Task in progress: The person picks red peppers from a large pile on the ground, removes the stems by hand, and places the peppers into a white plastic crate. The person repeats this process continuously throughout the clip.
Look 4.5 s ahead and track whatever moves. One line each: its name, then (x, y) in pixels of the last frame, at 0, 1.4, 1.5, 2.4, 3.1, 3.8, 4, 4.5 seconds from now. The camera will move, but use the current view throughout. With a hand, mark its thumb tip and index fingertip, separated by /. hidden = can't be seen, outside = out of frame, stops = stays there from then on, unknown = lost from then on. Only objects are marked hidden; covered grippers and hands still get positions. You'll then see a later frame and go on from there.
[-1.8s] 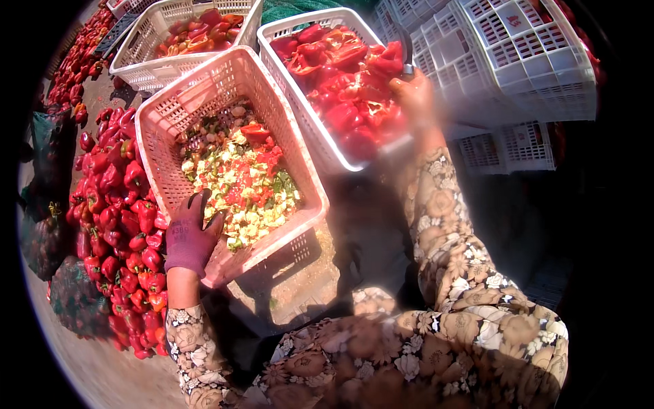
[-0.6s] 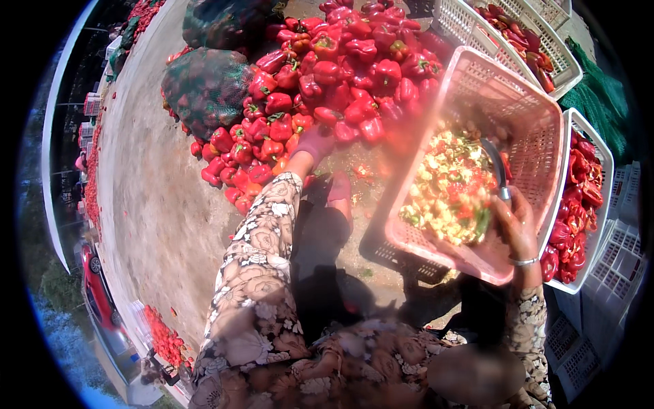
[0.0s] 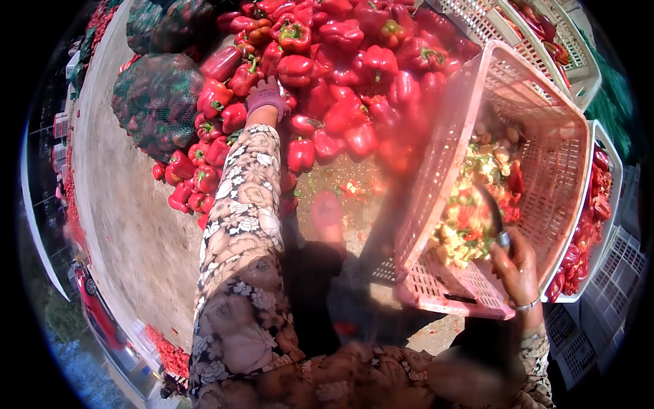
curved knife: (496, 217) (498, 238) (526, 235) (580, 273) (520, 267) (583, 252) (588, 260) (590, 258)
red bell pepper: hidden (342, 112) (390, 117) (544, 197) (536, 186) (552, 260) (554, 262) (554, 249)
left hand: (287, 108)/(270, 80) (334, 121)/(312, 102) (399, 148)/(366, 95) (520, 241)/(528, 195) (538, 192)/(533, 162) (516, 264)/(554, 259) (516, 263)/(552, 257) (520, 247)/(550, 222)
right hand: (494, 249)/(496, 239) (485, 277)/(487, 262) (497, 271)/(502, 255) (557, 317)/(556, 289) (508, 296)/(514, 281) (552, 301)/(559, 246) (557, 303)/(569, 253) (563, 297)/(566, 254)

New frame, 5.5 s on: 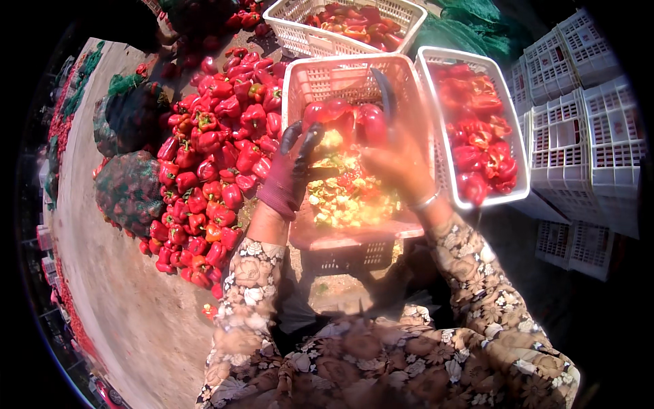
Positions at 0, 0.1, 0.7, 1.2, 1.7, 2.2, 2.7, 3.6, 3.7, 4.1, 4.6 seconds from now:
curved knife: (387, 97) (382, 97) (435, 104) (544, 114) (466, 109) (453, 106) (440, 104) (464, 98) (462, 98) (491, 104) (545, 138)
red bell pepper: (345, 123) (341, 125) (381, 117) (379, 122) (438, 132) (424, 120) (424, 118) (443, 123) (439, 123) (465, 118) (522, 145)
left hand: (327, 152)/(314, 123) (324, 139)/(312, 114) (359, 117)/(356, 111) (367, 109)/(373, 108) (444, 149)/(449, 131) (420, 124)/(422, 123) (409, 121)/(414, 129) (420, 157)/(413, 155) (413, 154)/(409, 151) (375, 157)/(360, 146) (350, 173)/(335, 164)
right hand: (369, 151)/(370, 124) (367, 156)/(369, 123) (401, 146)/(407, 132) (509, 120)/(511, 114) (460, 144)/(454, 126) (440, 142)/(445, 121) (435, 144)/(440, 122) (452, 139)/(455, 116) (453, 141)/(454, 116) (475, 139)/(477, 121) (529, 140)/(533, 144)

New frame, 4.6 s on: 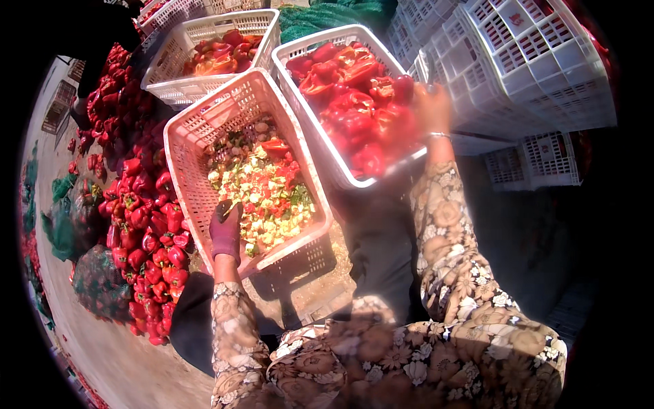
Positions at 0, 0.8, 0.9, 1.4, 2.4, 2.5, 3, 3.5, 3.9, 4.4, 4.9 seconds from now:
curved knife: (424, 74) (246, 161) (237, 172) (222, 191) (185, 202) (189, 209) (185, 198) (188, 172) (201, 155) (194, 159) (272, 95)
red bell pepper: hidden (177, 282) (177, 282) (173, 283) (179, 205) (181, 203) (158, 203) (194, 210) (202, 202) (191, 199) (175, 217)
left hand: (236, 208)/(225, 204) (187, 289)/(176, 289) (189, 288)/(176, 283) (182, 280)/(171, 283) (179, 214)/(172, 212) (173, 209)/(170, 208) (147, 205)/(151, 202) (185, 213)/(184, 202) (197, 216)/(184, 196) (182, 201)/(181, 190) (171, 214)/(174, 205)
right hand: (406, 86)/(415, 87) (257, 178)/(256, 166) (248, 183)/(246, 171) (230, 202)/(229, 189) (194, 228)/(204, 221) (197, 234)/(206, 227) (200, 234)/(208, 219) (195, 210)/(202, 192) (217, 206)/(216, 179) (206, 208)/(206, 175) (269, 137)/(279, 115)

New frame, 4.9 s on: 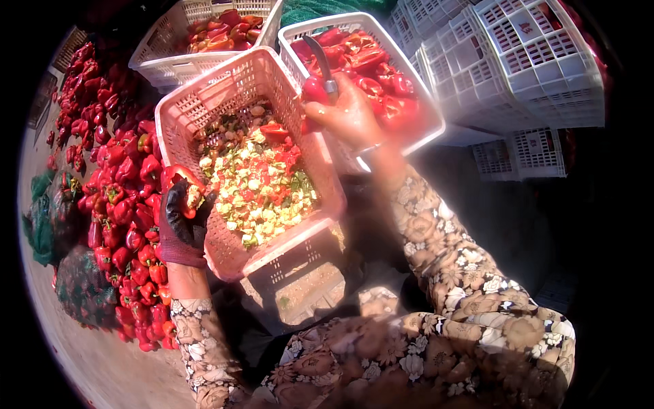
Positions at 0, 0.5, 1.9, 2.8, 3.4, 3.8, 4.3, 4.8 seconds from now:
curved knife: (322, 63) (270, 118) (382, 8) (246, 151) (234, 173) (191, 166) (185, 186) (183, 170)
red bell pepper: (184, 190) (266, 181) hidden hidden hidden hidden hidden hidden
red bell pepper: hidden hidden hidden hidden (142, 211) (144, 189) (174, 195) (173, 177)
left hand: (181, 186)/(182, 177) (259, 191)/(248, 163) (248, 182)/(250, 182) (140, 213)/(127, 198) (139, 202)/(119, 206) (134, 208)/(133, 190) (174, 200)/(163, 183) (184, 183)/(162, 175)
right hand: (314, 107)/(323, 86) (276, 161)/(279, 138) (355, 30)/(369, 26) (256, 171)/(258, 162) (245, 191)/(245, 181) (200, 203)/(200, 187) (205, 218)/(203, 197) (204, 207)/(201, 188)

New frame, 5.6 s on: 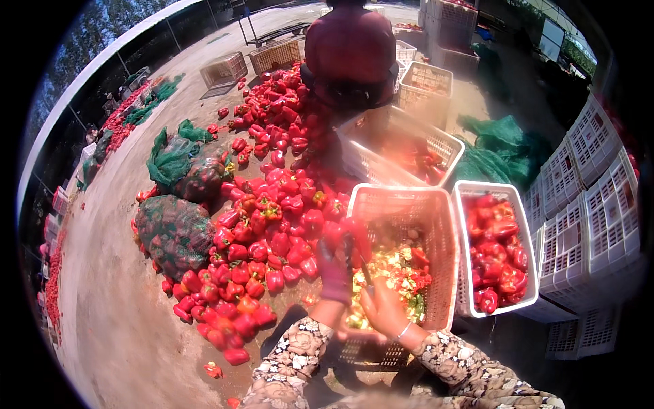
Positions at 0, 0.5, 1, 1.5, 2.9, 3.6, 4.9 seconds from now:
curved knife: (365, 271) (376, 274) (449, 247) (484, 233) (523, 231) (479, 238) (403, 276)
red bell pepper: (345, 240) (321, 264) (430, 260) (456, 259) (499, 254) (470, 253) hidden
left hand: (344, 240)/(335, 230) (312, 256)/(318, 251) (428, 273)/(417, 263) (438, 276)/(454, 258) (497, 266)/(506, 243) (438, 265)/(433, 251) (289, 246)/(267, 240)
right hand: (365, 292)/(372, 287) (373, 302)/(381, 286) (437, 281)/(438, 259) (472, 272)/(468, 257) (511, 249)/(509, 240) (476, 263)/(474, 251) (406, 293)/(408, 287)

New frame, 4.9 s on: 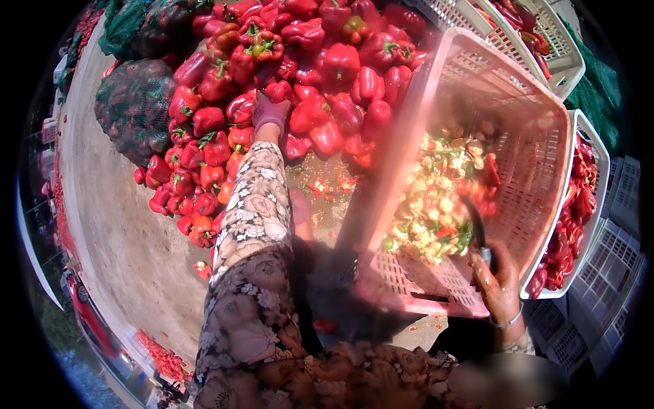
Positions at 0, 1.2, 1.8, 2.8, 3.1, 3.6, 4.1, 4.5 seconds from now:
curved knife: (477, 227) (457, 306) (522, 236) (557, 240) (548, 243) (572, 253) (573, 256) (612, 252)
red bell pepper: (277, 95) (453, 236) (471, 242) (514, 269) (501, 278) (514, 267) (520, 260) (570, 281)
left hand: (290, 102)/(256, 92) (460, 244)/(442, 197) (451, 235)/(451, 189) (502, 292)/(502, 235) (511, 291)/(513, 250) (517, 247)/(513, 215) (504, 274)/(508, 238) (470, 232)/(469, 198)
right hand: (475, 261)/(479, 247) (441, 332)/(459, 307) (471, 281)/(510, 251) (506, 296)/(522, 258) (492, 304)/(503, 276) (509, 305)/(526, 284) (515, 303)/(545, 283) (558, 295)/(577, 264)

